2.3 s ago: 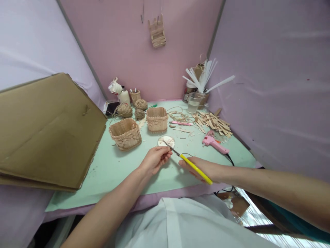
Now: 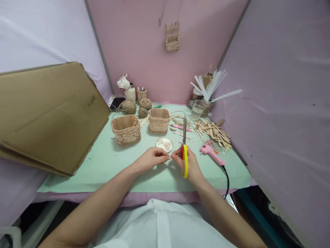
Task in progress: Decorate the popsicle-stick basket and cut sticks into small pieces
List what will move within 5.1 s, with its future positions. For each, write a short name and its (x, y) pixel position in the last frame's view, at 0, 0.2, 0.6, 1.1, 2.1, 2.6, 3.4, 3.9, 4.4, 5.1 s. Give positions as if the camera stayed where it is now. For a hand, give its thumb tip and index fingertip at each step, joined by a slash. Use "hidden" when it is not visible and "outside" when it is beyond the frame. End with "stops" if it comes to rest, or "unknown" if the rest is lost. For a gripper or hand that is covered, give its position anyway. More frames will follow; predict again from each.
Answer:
scissors with yellow and red handles: (185, 147) (185, 146) (166, 163) (160, 166) (165, 175) (167, 178) (174, 160) (175, 154) (170, 171) (169, 174)
small popsicle-stick piece: (170, 158) (166, 151) (154, 144) (152, 146) (152, 158) (154, 161) (156, 175) (157, 166) (151, 159) (149, 163)
left hand: (171, 158)/(170, 161) (167, 151)/(166, 154) (153, 144)/(153, 147) (151, 146)/(151, 151) (150, 159)/(152, 168) (153, 162)/(152, 172) (154, 167)/(157, 178) (156, 165)/(157, 171) (151, 158)/(152, 161) (150, 161)/(149, 162)
right hand: (171, 153)/(176, 154) (174, 151)/(177, 154) (160, 173)/(163, 170) (154, 173)/(157, 175) (161, 185)/(166, 184) (162, 193)/(168, 189) (162, 171)/(168, 170) (159, 164)/(163, 162) (164, 181)/(172, 173) (164, 186)/(171, 177)

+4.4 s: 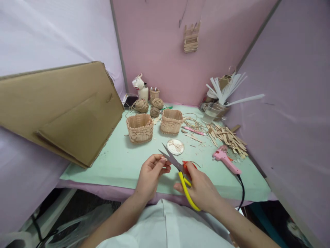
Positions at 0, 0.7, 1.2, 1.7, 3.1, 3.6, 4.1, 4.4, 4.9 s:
scissors with yellow and red handles: (183, 173) (182, 176) (184, 180) (188, 173) (186, 180) (184, 187) (189, 162) (189, 164) (191, 167)
small popsicle-stick piece: (165, 159) (163, 163) (166, 168) (165, 161) (171, 165) (168, 171) (168, 168) (173, 173) (173, 172)
left hand: (165, 158)/(165, 161) (164, 161)/(164, 162) (166, 165)/(166, 168) (167, 164)/(165, 162) (171, 166)/(168, 165) (168, 171)/(165, 171) (168, 168)/(165, 165) (173, 172)/(167, 169) (173, 171)/(174, 175)
right hand: (177, 183)/(185, 175) (176, 188)/(184, 179) (182, 187)/(186, 184) (184, 182)/(192, 182) (185, 194)/(190, 186) (181, 196)/(188, 195) (176, 173)/(182, 172) (174, 173)/(180, 170) (176, 173)/(181, 169)

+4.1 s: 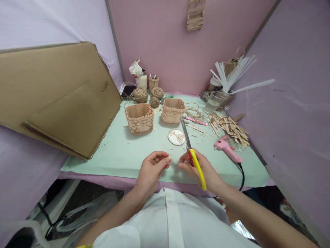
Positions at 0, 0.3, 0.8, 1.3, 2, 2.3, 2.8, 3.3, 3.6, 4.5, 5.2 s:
scissors with yellow and red handles: (192, 152) (192, 154) (194, 157) (186, 166) (186, 169) (187, 171) (197, 153) (195, 155) (188, 168) (190, 172) (198, 157)
small popsicle-stick piece: (170, 158) (175, 162) (176, 162) (169, 157) (169, 158) (170, 160) (176, 163) (176, 161) (170, 160) (170, 162) (179, 166)
left hand: (170, 158)/(167, 155) (175, 162)/(169, 159) (176, 161)/(176, 164) (169, 155)/(169, 156) (170, 158)/(170, 158) (171, 159)/(171, 161) (176, 161)/(176, 165) (175, 161)/(177, 163) (171, 161)/(171, 161) (171, 165)/(172, 163) (180, 166)/(179, 170)
right hand: (179, 163)/(184, 162) (176, 163)/(182, 160) (178, 163)/(184, 159) (182, 177)/(190, 167) (182, 179)/(190, 171) (187, 175)/(191, 175) (180, 163)/(183, 159) (178, 162)/(183, 158) (186, 180)/(192, 169) (187, 184)/(195, 174) (183, 167)/(194, 165)

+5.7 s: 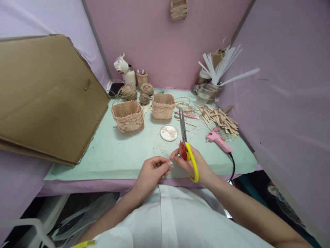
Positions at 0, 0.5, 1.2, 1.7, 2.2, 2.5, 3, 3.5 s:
scissors with yellow and red handles: (187, 147) (192, 149) (182, 163) (180, 163) (180, 165) (182, 164) (183, 165) (188, 161)
small popsicle-stick piece: (171, 163) (171, 160) (164, 156) (162, 156) (161, 156) (164, 156) (164, 159) (164, 155)
left hand: (172, 162)/(172, 165) (172, 161)/(173, 163) (164, 155)/(166, 158) (162, 156)/(163, 155) (162, 156)/(163, 157) (163, 156)/(164, 157) (163, 161)/(165, 158) (164, 155)/(165, 157)
right hand: (177, 159)/(182, 156) (173, 159)/(183, 157) (179, 172)/(185, 162) (176, 174)/(183, 163) (177, 173)/(183, 166) (181, 172)/(187, 168) (183, 175)/(189, 164) (184, 170)/(190, 167)

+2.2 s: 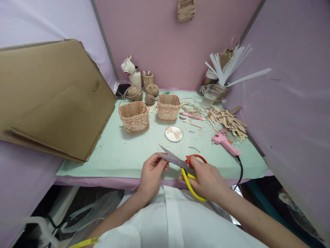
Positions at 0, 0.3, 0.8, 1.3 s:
scissors with yellow and red handles: (185, 167) (187, 165) (188, 167) (193, 162)
right hand: (182, 175)/(188, 168) (185, 174)/(192, 170) (188, 177)/(194, 166) (189, 171)/(196, 169)

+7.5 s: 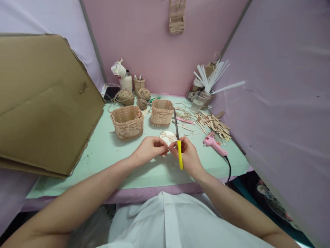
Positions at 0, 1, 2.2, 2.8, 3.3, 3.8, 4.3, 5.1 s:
scissors with yellow and red handles: (179, 141) (171, 147) (172, 148) (173, 148) (176, 148) (177, 149) (179, 150) (185, 142)
small popsicle-stick piece: (169, 147) (158, 134) (158, 134) (159, 135) (159, 135) (160, 136) (160, 137) (165, 140)
left hand: (171, 147)/(170, 150) (161, 132)/(159, 133) (161, 134)/(161, 133) (161, 135)/(162, 134) (162, 138)/(161, 135) (162, 141)/(162, 138) (163, 142)/(163, 140) (166, 140)/(165, 141)
right hand: (170, 147)/(177, 145) (167, 154)/(172, 148) (165, 153)/(174, 150) (169, 152)/(174, 149) (173, 155)/(179, 150) (175, 156)/(181, 151) (175, 158)/(180, 152) (176, 149)/(184, 149)

